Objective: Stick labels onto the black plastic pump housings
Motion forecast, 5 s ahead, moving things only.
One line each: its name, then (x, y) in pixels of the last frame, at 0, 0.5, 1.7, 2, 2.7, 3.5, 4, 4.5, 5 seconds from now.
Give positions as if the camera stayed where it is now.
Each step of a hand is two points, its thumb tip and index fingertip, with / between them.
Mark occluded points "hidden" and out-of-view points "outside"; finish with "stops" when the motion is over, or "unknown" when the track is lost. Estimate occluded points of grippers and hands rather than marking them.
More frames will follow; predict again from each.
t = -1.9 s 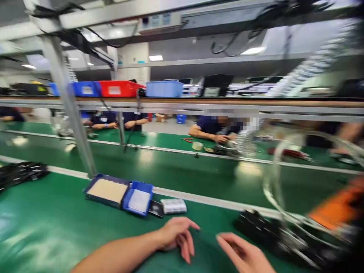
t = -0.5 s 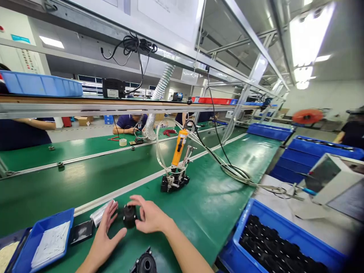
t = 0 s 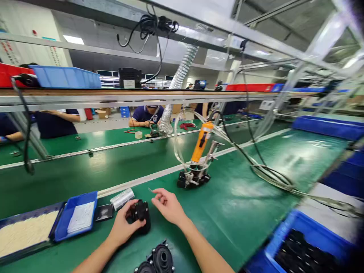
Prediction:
black plastic pump housing: (139, 216) (137, 211) (136, 212) (139, 212) (174, 238) (174, 249) stops
roll of silver labels: (122, 199) (122, 199) (122, 199) (122, 199) (122, 197) (139, 210) (136, 216) stops
small silver label: (151, 190) (141, 218) (140, 220) hidden hidden hidden hidden hidden hidden
left hand: (143, 220)/(139, 204) (138, 208)/(134, 200) (138, 208)/(135, 200) (141, 219)/(138, 202) (130, 208)/(129, 193) (138, 215)/(139, 201) (138, 212)/(137, 210) (138, 212)/(137, 208) (136, 211)/(135, 206)
right hand: (152, 201)/(151, 194) (142, 213)/(145, 218) (144, 214)/(148, 212) (139, 227)/(139, 199) (186, 253)/(172, 227) (146, 211)/(144, 203) (144, 212)/(143, 208) (144, 209)/(142, 205) (144, 209)/(144, 205)

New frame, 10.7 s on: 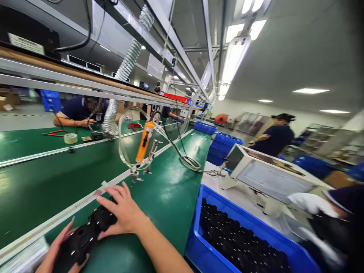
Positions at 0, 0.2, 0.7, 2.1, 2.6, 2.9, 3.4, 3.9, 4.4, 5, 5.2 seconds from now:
black plastic pump housing: (71, 254) (71, 245) (71, 245) (72, 245) (72, 246) (73, 245) (77, 244) (81, 239) (84, 240) outside outside
black plastic pump housing: (88, 235) (85, 234) (89, 227) stops
black plastic pump housing: (104, 218) (104, 216) (115, 203) stops
small silver label: (100, 190) (94, 202) (92, 203) (89, 205) (88, 206) (83, 208) (85, 207) (102, 221) (97, 201) (92, 231) (88, 248)
left hand: (82, 245)/(72, 221) (81, 246)/(71, 223) (72, 247)/(66, 222) (73, 245)/(67, 222) (72, 244)/(67, 221) (72, 244)/(68, 222) (79, 257)/(71, 227) (81, 258)/(72, 223) (81, 267)/(77, 223) (72, 259)/(87, 225) (71, 247)/(83, 223)
right hand: (97, 240)/(97, 200) (89, 250)/(92, 211) (79, 246)/(91, 206) (76, 250)/(89, 209) (77, 252)/(88, 209) (81, 252)/(81, 215) (80, 263)/(86, 211) outside/(108, 222) (95, 264)/(96, 209) outside/(98, 238) outside/(92, 251)

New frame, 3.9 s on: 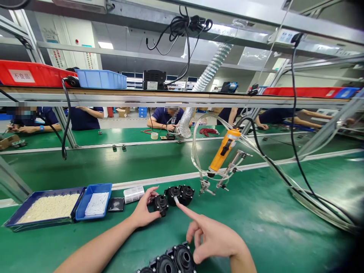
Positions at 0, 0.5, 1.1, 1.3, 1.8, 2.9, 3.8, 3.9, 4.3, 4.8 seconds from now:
black plastic pump housing: (184, 259) (167, 267) stops
black plastic pump housing: (160, 204) (162, 206) (184, 247) (185, 256) stops
black plastic pump housing: (173, 195) (173, 195) (173, 195) (173, 195) (168, 201) (158, 204) stops
small silver label: (176, 199) (174, 183) (170, 201) (168, 208) (173, 182) (165, 207) (161, 212) stops
left hand: (161, 214)/(157, 189) (161, 219)/(160, 191) (159, 208)/(165, 196) (158, 202)/(163, 194) (163, 215)/(158, 188) (160, 203)/(156, 187) stops
right hand: (198, 263)/(180, 204) (171, 222)/(173, 189) (191, 266)/(173, 208) (187, 272)/(170, 213) (171, 212)/(172, 184) (166, 202)/(168, 207) (162, 210)/(163, 213) (162, 209)/(163, 212) (162, 209)/(163, 212) (163, 211)/(164, 204)

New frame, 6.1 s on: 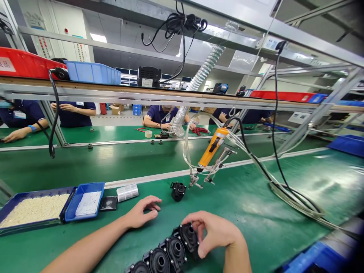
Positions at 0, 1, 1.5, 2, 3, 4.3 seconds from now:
black plastic pump housing: (178, 191) (178, 191) (169, 197) (152, 202) stops
small silver label: hidden hidden hidden (163, 198) (158, 211) (157, 212)
left hand: (158, 214)/(161, 203) (158, 211)/(158, 190) (157, 214)/(154, 188) (156, 202)/(154, 192) stops
right hand: (207, 259)/(184, 228) (168, 196)/(168, 201) (170, 207)/(171, 183) (166, 196)/(168, 202) (160, 206)/(164, 211) (161, 212)/(165, 210)

